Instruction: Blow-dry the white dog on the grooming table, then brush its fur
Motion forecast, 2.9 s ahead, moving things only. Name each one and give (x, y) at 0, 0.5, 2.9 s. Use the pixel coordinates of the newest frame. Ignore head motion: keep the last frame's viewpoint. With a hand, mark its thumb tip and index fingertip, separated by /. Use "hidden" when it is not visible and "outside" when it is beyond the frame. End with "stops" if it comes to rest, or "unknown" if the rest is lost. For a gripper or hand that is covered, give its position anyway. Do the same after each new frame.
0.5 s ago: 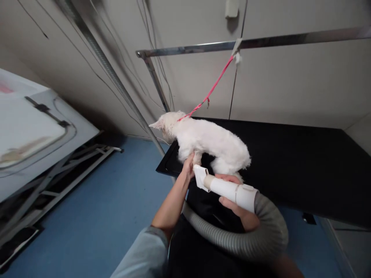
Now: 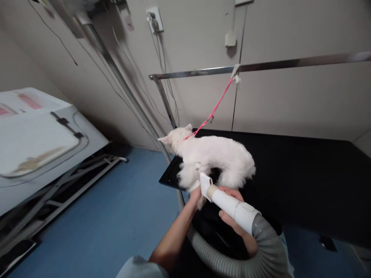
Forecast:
white dryer nozzle with gray hose: hidden (260, 184) (288, 108)

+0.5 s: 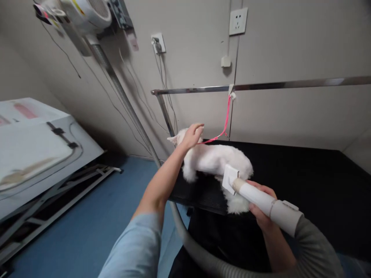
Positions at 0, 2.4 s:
white dryer nozzle with gray hose: (260, 199) (280, 127)
right hand: (247, 205)/(254, 192) (272, 134)/(274, 125)

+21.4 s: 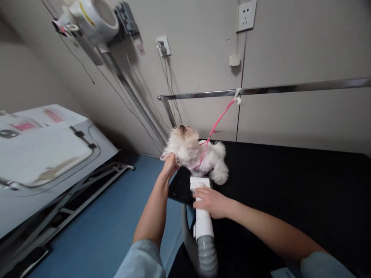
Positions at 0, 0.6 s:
white dryer nozzle with gray hose: (202, 210) (207, 189)
right hand: (202, 203)/(195, 200) (203, 190)/(197, 188)

